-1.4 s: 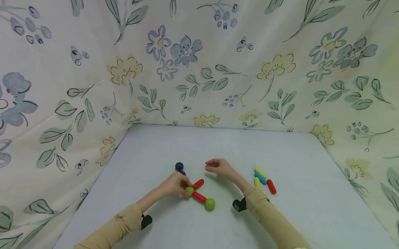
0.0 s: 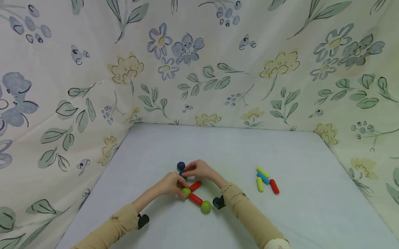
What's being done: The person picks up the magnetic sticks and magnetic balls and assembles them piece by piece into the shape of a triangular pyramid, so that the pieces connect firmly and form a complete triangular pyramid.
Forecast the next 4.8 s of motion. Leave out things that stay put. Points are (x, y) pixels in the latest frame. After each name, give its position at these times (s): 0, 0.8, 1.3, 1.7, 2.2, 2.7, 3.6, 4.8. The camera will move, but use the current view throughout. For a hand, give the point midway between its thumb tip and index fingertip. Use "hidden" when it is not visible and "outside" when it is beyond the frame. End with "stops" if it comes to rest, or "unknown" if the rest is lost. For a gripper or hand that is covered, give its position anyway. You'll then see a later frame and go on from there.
green magnetic ball: (186, 192) (187, 189) (193, 186) (200, 184) (203, 183) stops
green magnetic ball: (206, 207) (206, 204) (213, 199) (220, 197) (223, 196) stops
red magnetic stick: (195, 186) (196, 183) (202, 179) (209, 176) (212, 175) stops
red magnetic stick: (196, 199) (196, 196) (203, 192) (210, 189) (212, 188) stops
dark blue magnetic ball: (183, 174) (194, 170) (217, 167) (220, 168) stops
left hand: (186, 194) (188, 191) (194, 187) (201, 185) stops
right hand: (183, 174) (194, 170) (217, 166) (221, 167) (221, 168) (220, 168) (220, 169) (227, 164)

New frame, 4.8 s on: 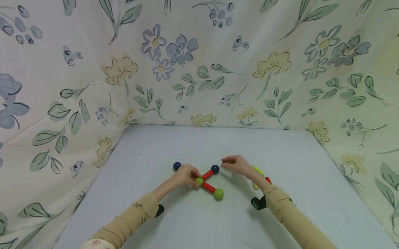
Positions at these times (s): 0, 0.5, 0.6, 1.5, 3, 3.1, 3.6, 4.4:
yellow-green magnetic stick: (258, 171) (258, 171) (258, 171) (258, 171) (261, 169) (261, 168) (262, 166) (266, 163)
right hand: (222, 163) (245, 156) (250, 156) (268, 183) (266, 173) (266, 173) (267, 169) (270, 167)

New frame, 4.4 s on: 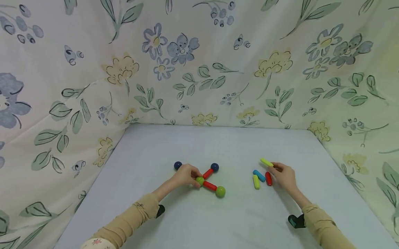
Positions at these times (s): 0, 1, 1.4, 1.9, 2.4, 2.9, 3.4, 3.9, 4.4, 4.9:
green magnetic ball: (200, 181) (200, 182) (200, 181) (200, 181) (201, 181) (201, 181) (200, 183) (200, 183) (202, 187) (215, 189)
green magnetic ball: (220, 192) (222, 189) (222, 189) (221, 189) (222, 188) (222, 187) (223, 186) (223, 186) (225, 183) (229, 172)
red magnetic stick: (210, 186) (210, 185) (210, 185) (211, 185) (211, 185) (211, 184) (211, 184) (211, 185) (213, 185) (223, 180)
yellow-green magnetic stick: (267, 163) (250, 160) (241, 161) (229, 165) (222, 171) (222, 172) (222, 173) (222, 173) (221, 172) (217, 170)
left hand: (201, 184) (201, 184) (201, 183) (201, 184) (201, 183) (201, 183) (203, 178) (214, 163) (212, 168) (207, 168)
right hand: (271, 166) (253, 163) (244, 165) (233, 169) (225, 174) (224, 176) (227, 179) (222, 186) (223, 184) (229, 174)

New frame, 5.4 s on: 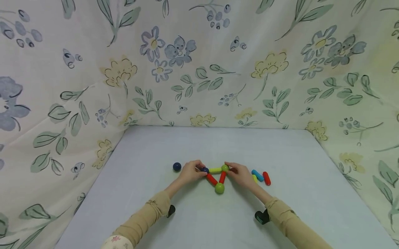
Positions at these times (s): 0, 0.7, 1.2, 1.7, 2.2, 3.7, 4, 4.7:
green magnetic ball: (219, 188) (226, 178) stops
green magnetic ball: (225, 168) (218, 160) stops
red magnetic stick: (223, 178) (221, 169) stops
right hand: (226, 169) (226, 178) (226, 178) (226, 179) (226, 179) (265, 166) (267, 173) (268, 179)

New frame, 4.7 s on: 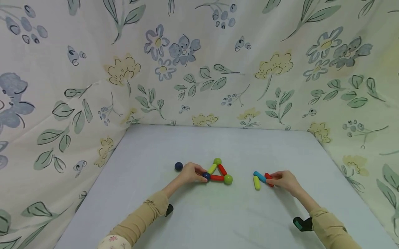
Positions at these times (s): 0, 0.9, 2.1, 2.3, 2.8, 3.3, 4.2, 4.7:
red magnetic stick: (269, 180) (269, 168) (244, 162) (240, 162) (232, 160) (224, 157) (219, 155) (219, 155)
right hand: (270, 181) (270, 169) (245, 162) (241, 161) (233, 160) (224, 156) (218, 156) (218, 156)

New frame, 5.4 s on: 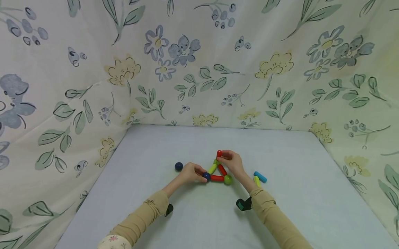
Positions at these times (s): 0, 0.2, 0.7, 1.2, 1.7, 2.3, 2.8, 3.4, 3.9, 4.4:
right hand: (219, 156) (219, 156) (218, 157) (219, 156) (229, 155) (249, 160) (262, 167) (260, 175) stops

